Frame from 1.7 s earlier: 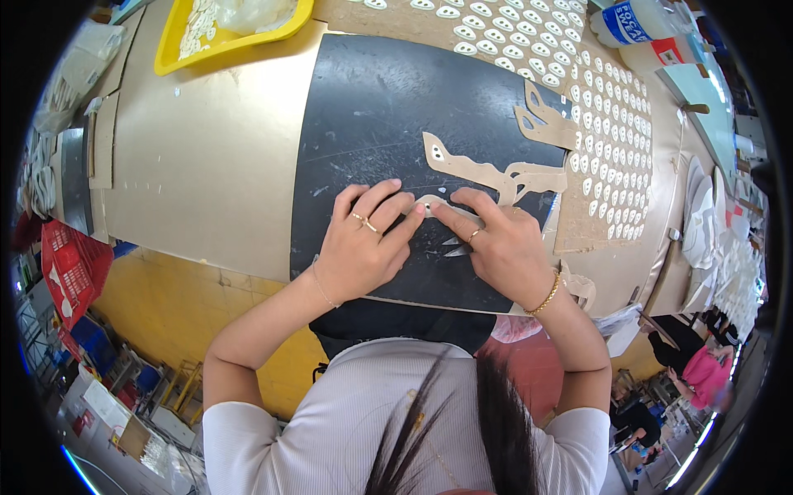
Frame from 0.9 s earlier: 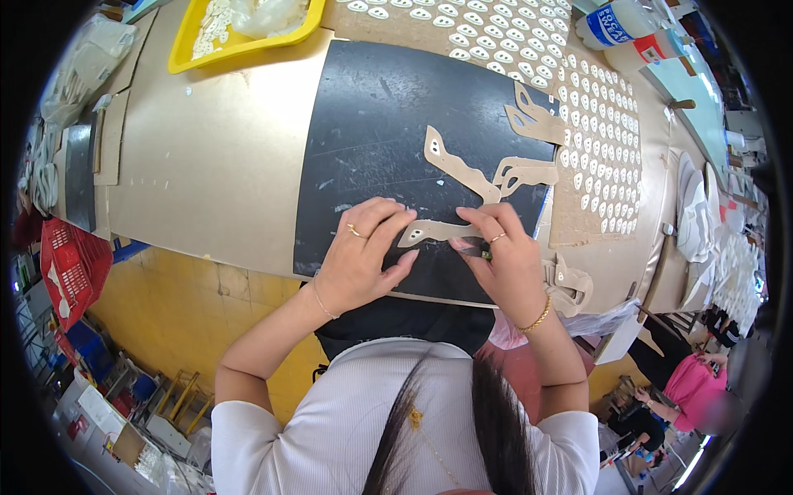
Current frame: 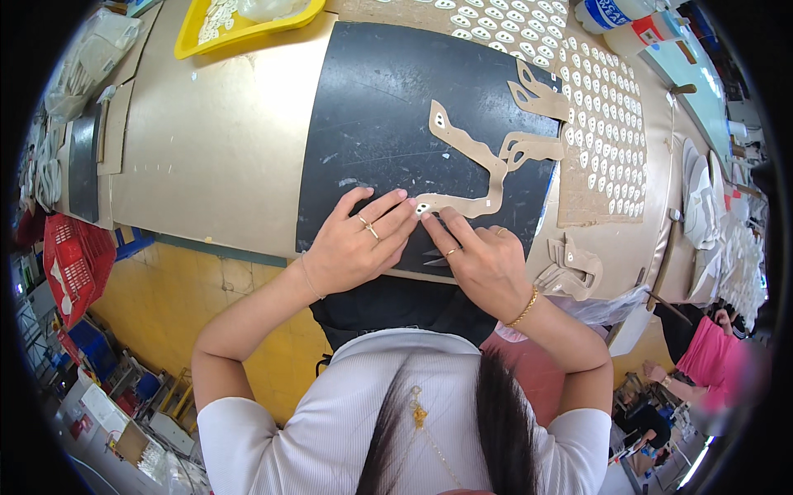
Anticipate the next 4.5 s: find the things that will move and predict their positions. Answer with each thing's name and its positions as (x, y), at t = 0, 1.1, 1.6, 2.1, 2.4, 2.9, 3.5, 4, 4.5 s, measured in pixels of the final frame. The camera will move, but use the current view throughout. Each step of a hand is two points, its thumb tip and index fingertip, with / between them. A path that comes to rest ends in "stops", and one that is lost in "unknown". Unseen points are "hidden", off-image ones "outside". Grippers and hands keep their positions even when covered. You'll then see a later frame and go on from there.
thread snips: (440, 259) (481, 222) (567, 300) (596, 292) (600, 227) (592, 195) (584, 187) (586, 191) (597, 194)
beige U-shaped shoe panel: (494, 183) (515, 223) (604, 292) (584, 277) (610, 271) stops
white two-hole eyelet insert: hidden hidden hidden hidden hidden (583, 179) (581, 181) (581, 180) (569, 188)
left hand: (397, 238)/(410, 215) (369, 217)/(381, 180) (365, 213)/(383, 181) (381, 214)/(398, 183) (484, 181)/(492, 152) (500, 160)/(502, 146) (488, 174)/(499, 149) (536, 250)/(545, 221) (535, 248)/(546, 227)
right hand: (459, 253)/(430, 217) (469, 213)/(481, 198) (550, 281)/(559, 268) (593, 277)/(599, 278) (591, 213)/(597, 210) (587, 201)/(594, 190) (586, 199)/(584, 189) (588, 197)/(583, 186) (588, 195)/(590, 178)

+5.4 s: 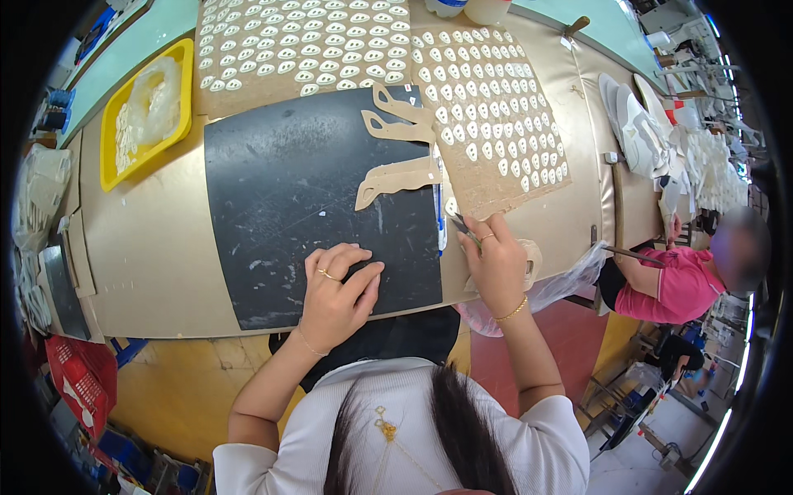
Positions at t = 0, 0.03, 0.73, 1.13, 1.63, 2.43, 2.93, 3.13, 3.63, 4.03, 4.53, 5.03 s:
thread snips: (465, 229) (464, 229) (462, 222) (484, 235) (408, 252) (415, 225) (461, 186) (411, 181) (411, 185) (405, 192) (412, 201) (366, 234)
beige U-shaped shoe panel: (406, 174) (406, 174) (406, 174) (406, 174) (406, 174) (406, 174) (410, 169) (392, 173) (400, 173) (408, 168) (402, 179) (377, 237)
white two-hole eyelet insert: (451, 207) (450, 207) (453, 200) (419, 215) (372, 236) (384, 219) (374, 221) (370, 230) (331, 216) (316, 222) (314, 225) (307, 225)
left hand: (373, 279)/(377, 266) (374, 279)/(378, 267) (374, 273)/(378, 262) (373, 273)/(378, 256) (346, 269)/(343, 236) (368, 245)/(379, 218) (366, 250)/(375, 228) (363, 258)/(366, 237) (325, 243)/(324, 222) (312, 241)/(310, 227) (311, 261)/(311, 240) (291, 243)/(282, 217)
right hand: (464, 237)/(467, 219) (463, 237)/(466, 220) (460, 231)/(464, 213) (470, 238)/(475, 218) (393, 259)/(395, 242) (412, 238)/(411, 214) (427, 192)/(430, 170) (400, 189)/(403, 170) (401, 191)/(403, 179) (401, 196)/(406, 187) (391, 203)/(396, 198) (346, 239)/(355, 235)

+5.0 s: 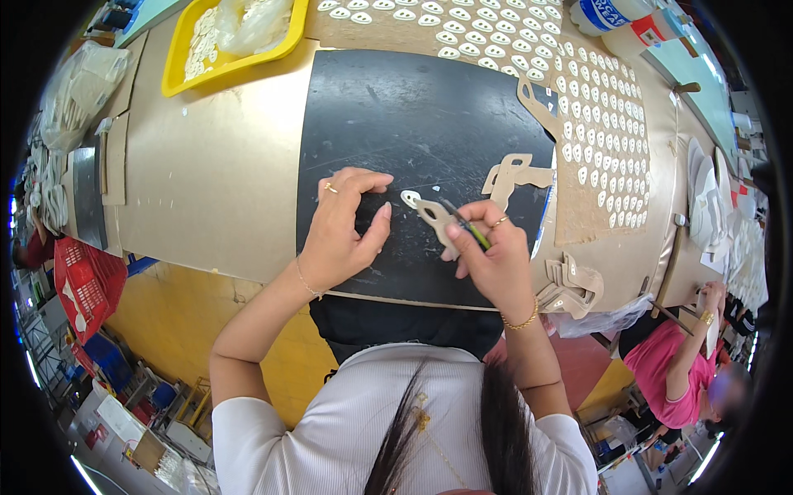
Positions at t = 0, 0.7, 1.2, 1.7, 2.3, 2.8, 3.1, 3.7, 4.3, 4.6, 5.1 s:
thread snips: (467, 226) (443, 219) (441, 220) (441, 221) (440, 218) (436, 265) (429, 271) (426, 271) (426, 253) (426, 249) (455, 248)
beige U-shaped shoe panel: (477, 233) (427, 239) (425, 240) (425, 241) (425, 240) (433, 237) (432, 235) (433, 236) (431, 227) (428, 221) (443, 245)
left hand: (383, 211)/(386, 182) (380, 229)/(395, 204) (378, 229)/(400, 201) (389, 230)/(394, 211) (388, 235)/(404, 218) (389, 235)/(403, 215) (389, 234)/(404, 216) (390, 234)/(410, 214) (393, 234)/(411, 210) (396, 234)/(411, 208) (391, 229)/(402, 206)
right hand: (446, 225)/(454, 223) (424, 215)/(437, 223) (423, 216)/(435, 224) (426, 218)/(439, 227) (428, 217)/(441, 226) (444, 259)/(435, 241) (440, 258)/(432, 246) (440, 258)/(433, 246) (435, 248)/(429, 231) (431, 241)/(422, 221) (453, 243)/(437, 224)

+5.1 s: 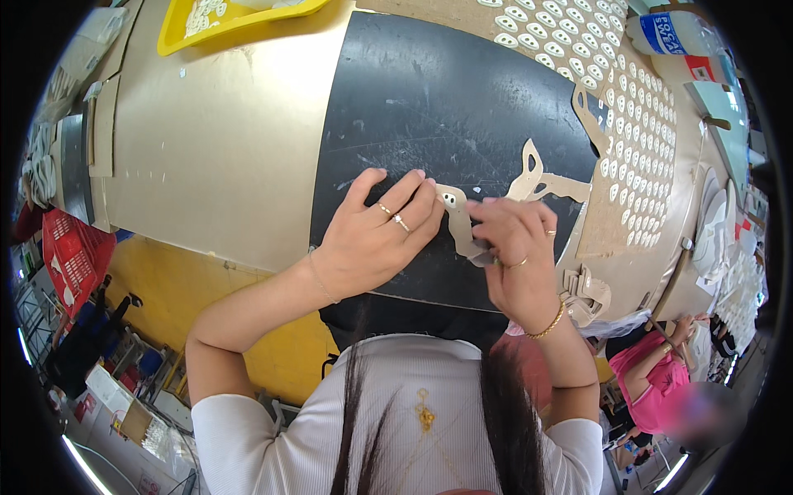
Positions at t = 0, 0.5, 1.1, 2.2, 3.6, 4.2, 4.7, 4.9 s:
thread snips: (484, 254) (442, 264) (444, 271) (433, 256) (462, 272) (447, 262) (496, 214) (487, 189)
beige U-shaped shoe panel: (471, 249) (457, 220) (457, 223) (458, 218) (464, 240) (453, 222) (482, 259) (484, 259)
right hand: (480, 247)/(471, 228) (453, 256)/(451, 245) (459, 264)/(452, 250) (459, 258)/(450, 241) (481, 257)/(474, 246) (463, 243)/(463, 234) (485, 232)/(491, 202) (471, 204)/(482, 178)

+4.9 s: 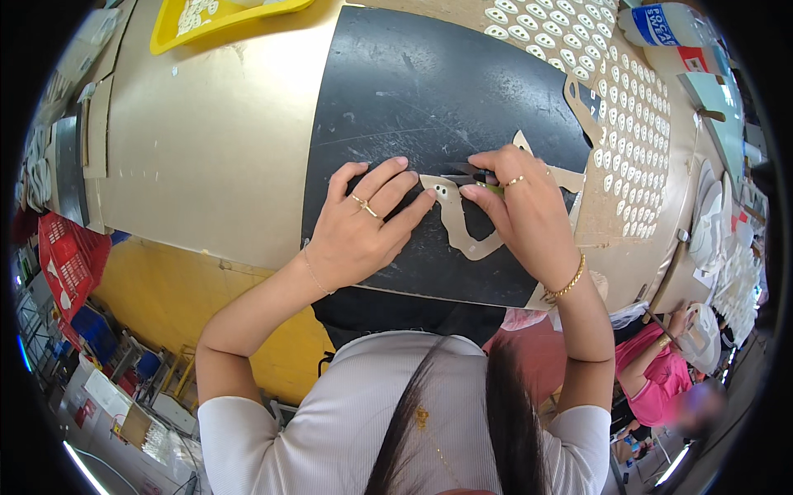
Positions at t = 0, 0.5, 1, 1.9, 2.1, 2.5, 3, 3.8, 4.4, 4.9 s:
thread snips: (480, 179) (459, 178) (546, 72) (529, 36) (529, 22) (529, 136) (498, 36) (496, 35) (504, 163) (481, 150)
white two-hole eyelet insert: hidden hidden hidden (503, 11) (496, 15) (482, 24) (482, 28) (480, 29) (474, 142) (470, 133)
left hand: (404, 219)/(426, 195) (407, 217)/(426, 198) (413, 166)/(442, 130) (484, 72)/(483, 40) (482, 72)/(484, 38) (426, 71)/(426, 43) (443, 61)/(448, 37) (457, 59)/(452, 36) (442, 92)/(444, 70) (457, 138)/(454, 116)
right hand: (463, 195)/(474, 169) (463, 189)/(466, 174) (531, 76)/(546, 65) (511, 32)/(516, 29) (509, 14)/(515, 13) (513, 134)/(521, 128) (502, 44)/(508, 37) (494, 40)/(506, 37) (488, 162)/(504, 154) (473, 159)/(487, 152)

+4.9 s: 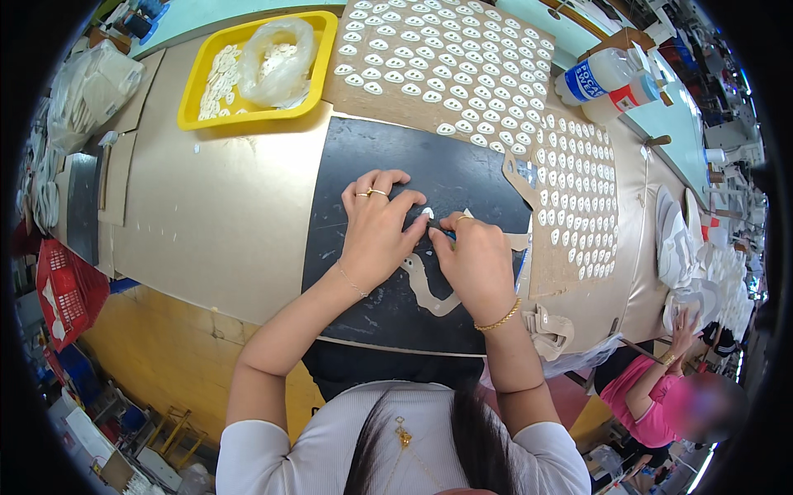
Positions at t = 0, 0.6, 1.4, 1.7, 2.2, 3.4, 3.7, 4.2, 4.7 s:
thread snips: (439, 226) (507, 242) (470, 269) (466, 258) (477, 249) (456, 270) (464, 254) (453, 209) (433, 206)
beige U-shaped shoe panel: (440, 307) (440, 307) (443, 306) (440, 300) (444, 290) (436, 283) (445, 292) (471, 250) (461, 247)
left hand: (420, 219)/(417, 201) (410, 218)/(412, 206) (427, 266)/(425, 244) (416, 255)/(422, 237) (406, 233)/(418, 225) (423, 255)/(421, 238) (410, 244)/(410, 230) (398, 261)/(406, 239) (399, 267)/(413, 238)
right hand: (433, 234)/(444, 227) (483, 240)/(501, 226) (437, 278)/(452, 271) (435, 273)/(438, 252) (450, 257)/(445, 238) (422, 280)/(432, 248) (442, 257)/(439, 239) (438, 222)/(440, 212) (433, 216)/(430, 202)

